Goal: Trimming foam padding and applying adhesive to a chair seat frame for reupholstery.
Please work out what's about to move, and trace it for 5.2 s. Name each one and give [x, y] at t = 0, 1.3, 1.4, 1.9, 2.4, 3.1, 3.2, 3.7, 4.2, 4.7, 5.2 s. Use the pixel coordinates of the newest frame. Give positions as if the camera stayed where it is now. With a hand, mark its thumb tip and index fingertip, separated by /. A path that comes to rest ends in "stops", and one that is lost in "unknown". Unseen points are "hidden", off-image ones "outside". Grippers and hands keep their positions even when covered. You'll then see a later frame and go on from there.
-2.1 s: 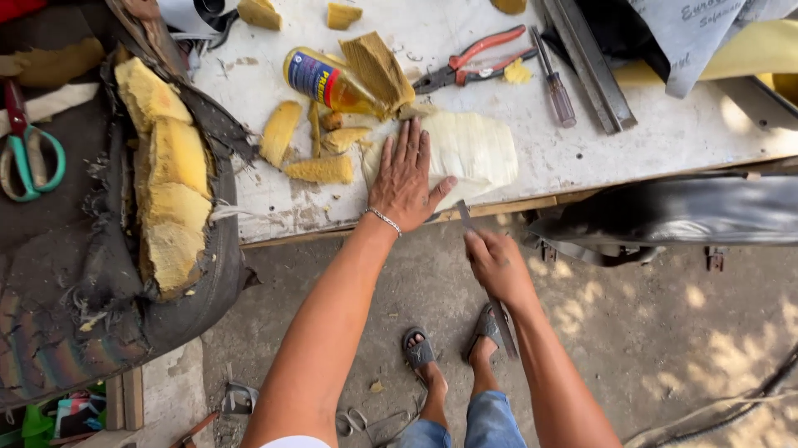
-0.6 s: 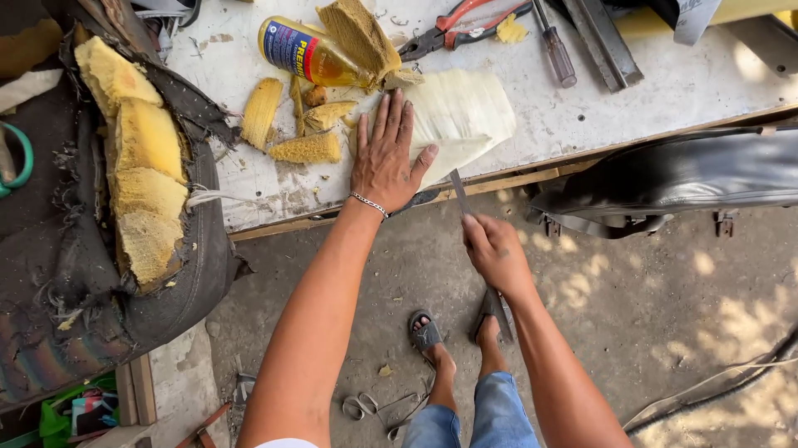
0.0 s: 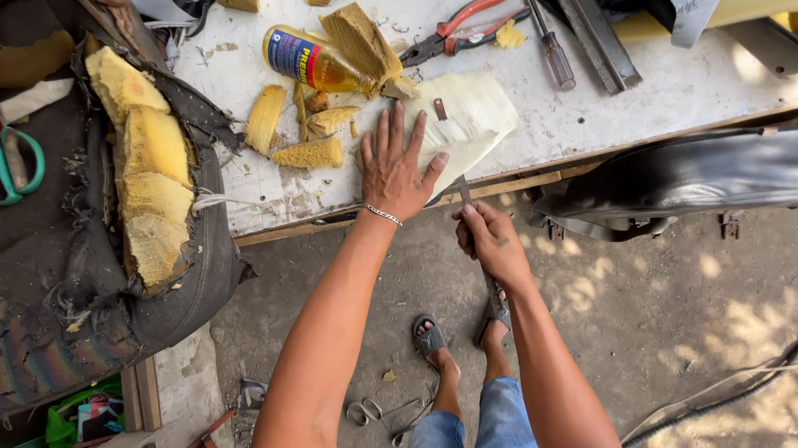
large cream foam pad: [446, 132] [444, 123] [445, 122] [452, 118] [450, 120] [447, 119] [447, 118] [444, 120] [444, 119] [445, 121] [438, 115]
hacksaw blade: [470, 212] [449, 175] [453, 175] [453, 174] [467, 236] [464, 201] [452, 177] [467, 221] [452, 186] [451, 196] [445, 208]
left hand: [445, 158]/[418, 114] [444, 147]/[412, 107] [446, 140]/[411, 102] [450, 138]/[418, 93] [455, 138]/[418, 95] [443, 151]/[407, 106] [443, 152]/[406, 105] [443, 155]/[404, 106] [448, 158]/[401, 98] [443, 152]/[398, 97] [444, 151]/[396, 96]
right hand: [468, 207]/[456, 225] [451, 188]/[442, 210] [456, 186]/[446, 209] [454, 184]/[460, 216] [468, 235]/[465, 272] [463, 205]/[469, 237] [456, 188]/[457, 220] [470, 226]/[477, 261] [454, 192]/[460, 223] [449, 202]/[462, 233] [448, 215]/[453, 255]

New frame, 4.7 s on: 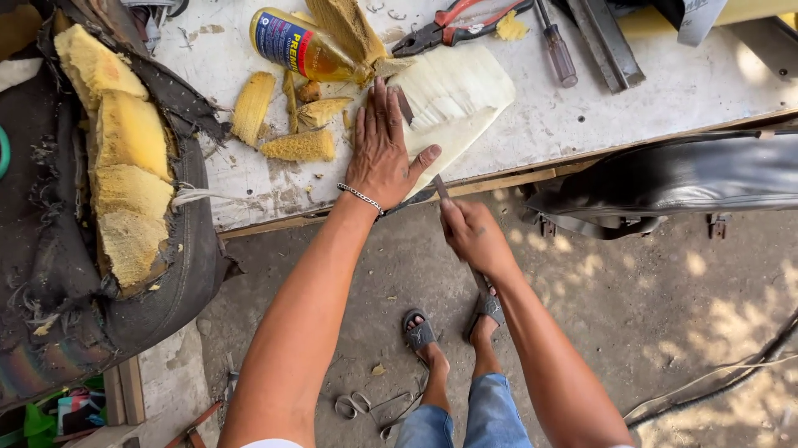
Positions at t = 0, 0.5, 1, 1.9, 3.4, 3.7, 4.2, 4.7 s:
hacksaw blade: [445, 194] [440, 207] [430, 175] [442, 217] [468, 240] [439, 201] [440, 202] [439, 242]
left hand: [438, 148]/[393, 90] [440, 148]/[390, 88] [427, 151]/[380, 110] [428, 158]/[380, 111] [412, 196]/[443, 129] [409, 201]/[444, 132] [407, 202]/[445, 131] [432, 183]/[444, 133]
right hand: [443, 201]/[456, 233] [442, 214]/[446, 255] [434, 187]/[436, 224] [445, 224]/[452, 259] [462, 236]/[473, 265] [442, 205]/[455, 232] [442, 207]/[455, 235] [439, 245]/[456, 269]

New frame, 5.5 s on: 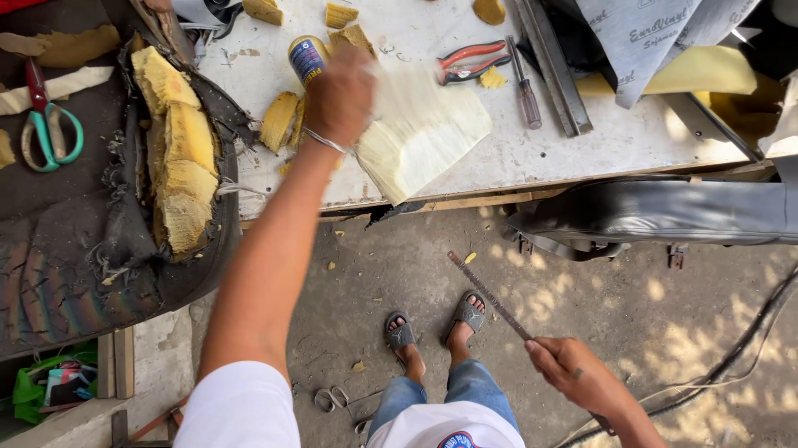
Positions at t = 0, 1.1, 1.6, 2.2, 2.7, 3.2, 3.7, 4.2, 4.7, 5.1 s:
large cream foam pad: [421, 139] [431, 181] [418, 171] [413, 167] [426, 179] [436, 182] stops
hacksaw blade: [531, 342] [500, 210] [482, 214] [476, 222] [478, 196] [486, 212] [480, 199] [485, 201] [481, 182] [476, 168]
thin white foam slice: [401, 92] [235, 30] stops
left hand: [362, 68]/[367, 62] [459, 169]/[447, 147] [464, 166]/[458, 129] [457, 160]/[448, 121] [463, 160]/[445, 128] [457, 154]/[455, 139] [453, 155]/[454, 136] [453, 168]/[438, 130] [460, 183]/[433, 127] [462, 185]/[434, 127]
right hand: [527, 346]/[550, 372] [506, 218]/[504, 200] [487, 228]/[487, 201] [478, 234]/[480, 208] [480, 205]/[483, 181] [489, 219]/[488, 194] [481, 208]/[482, 185] [487, 207]/[486, 184] [484, 192]/[483, 170] [480, 175]/[475, 156]

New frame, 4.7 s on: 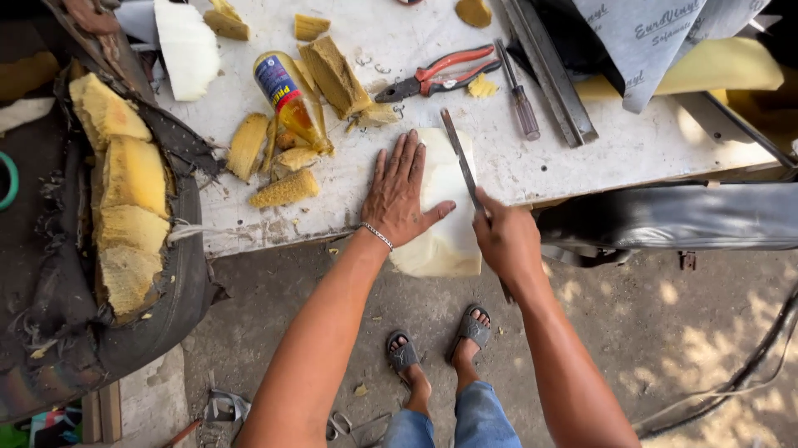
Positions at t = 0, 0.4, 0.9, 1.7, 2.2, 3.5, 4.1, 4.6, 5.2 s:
large cream foam pad: [431, 202] [431, 203] [429, 207] [435, 195] [438, 206] [431, 200] [423, 185] stops
hacksaw blade: [478, 205] [471, 189] [492, 235] [494, 217] [494, 243] [482, 235] [475, 248] [472, 209] [471, 214]
left hand: [454, 207]/[421, 146] [456, 209]/[422, 146] [451, 212]/[428, 147] [460, 189]/[437, 136] [463, 207]/[440, 143] [456, 208]/[455, 141] [445, 187]/[432, 144] stops
right hand: [481, 217]/[480, 192] [477, 198]/[469, 175] [497, 245]/[494, 215] [498, 220]/[491, 185] [491, 234]/[486, 207] [480, 224]/[483, 196] [475, 235]/[471, 213] [464, 199]/[462, 182] [461, 205]/[459, 187]

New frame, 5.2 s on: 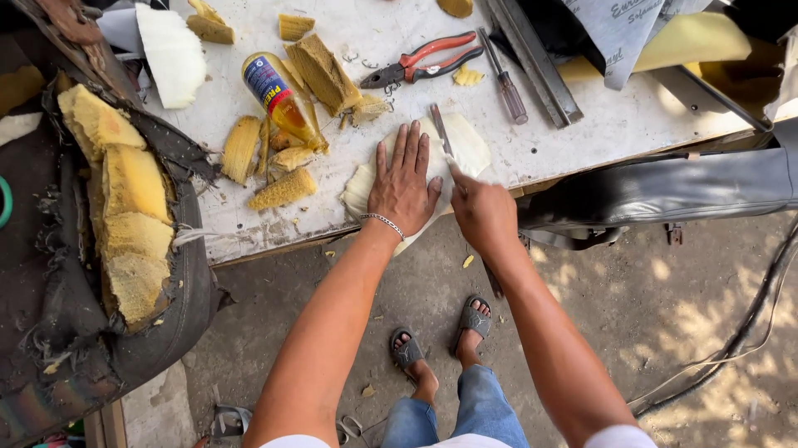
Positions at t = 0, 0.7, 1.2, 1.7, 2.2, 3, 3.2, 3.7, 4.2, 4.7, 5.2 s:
large cream foam pad: [418, 177] [421, 168] [424, 172] [429, 172] [413, 169] [409, 168] [406, 165] stops
hacksaw blade: [466, 200] [458, 189] [503, 210] [497, 226] [482, 233] [486, 200] [505, 201] [501, 197] [497, 218] [496, 219] [476, 187]
left hand: [438, 179]/[425, 136] [423, 191]/[374, 147] [415, 189]/[423, 155] [439, 210]/[423, 182] [428, 186]/[404, 142] [423, 187]/[412, 139] [449, 178]/[421, 135] [445, 203]/[427, 142] [445, 203]/[409, 133] stops
right hand: [455, 192]/[452, 175] [454, 179]/[454, 157] [505, 213]/[502, 205] [496, 221]/[489, 195] [481, 228]/[471, 207] [481, 188]/[474, 171] [504, 201]/[491, 182] [502, 195]/[488, 177] [494, 220]/[482, 203] [498, 223]/[487, 203] [472, 186]/[459, 171]

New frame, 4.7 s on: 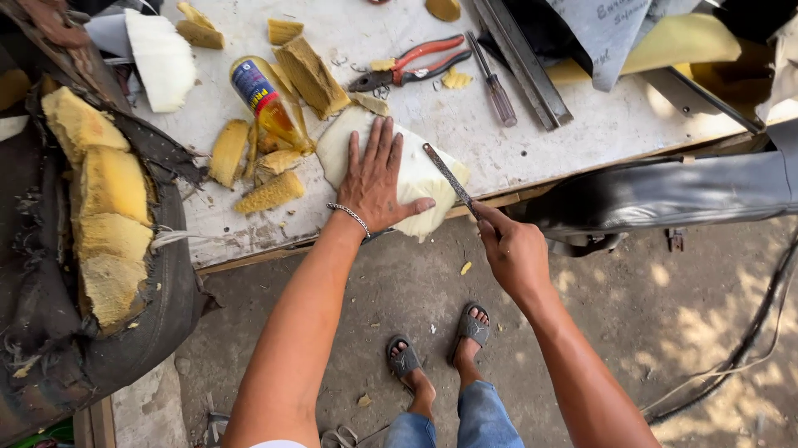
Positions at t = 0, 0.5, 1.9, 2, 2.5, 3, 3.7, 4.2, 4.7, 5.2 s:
large cream foam pad: [393, 169] [391, 167] [386, 160] stops
hacksaw blade: [485, 221] [465, 189] [475, 216] [476, 229] [471, 218] [465, 214] [461, 211] [462, 215] [447, 187] [459, 219]
left hand: [436, 206]/[399, 137] [435, 205]/[396, 133] [436, 190]/[392, 130] [434, 195]/[389, 131] [438, 197]/[390, 130] [434, 192]/[387, 127] [431, 189]/[391, 134] [430, 185]/[385, 129] [424, 182]/[378, 131] [426, 192]/[376, 133]
right hand: [487, 226]/[476, 206] [460, 188]/[448, 172] [477, 212]/[465, 195] [481, 229]/[471, 211] [473, 214]/[459, 202] [465, 216]/[452, 201] [458, 211]/[450, 199] [465, 213]/[452, 199] [445, 188]/[434, 170] [458, 220]/[447, 205]

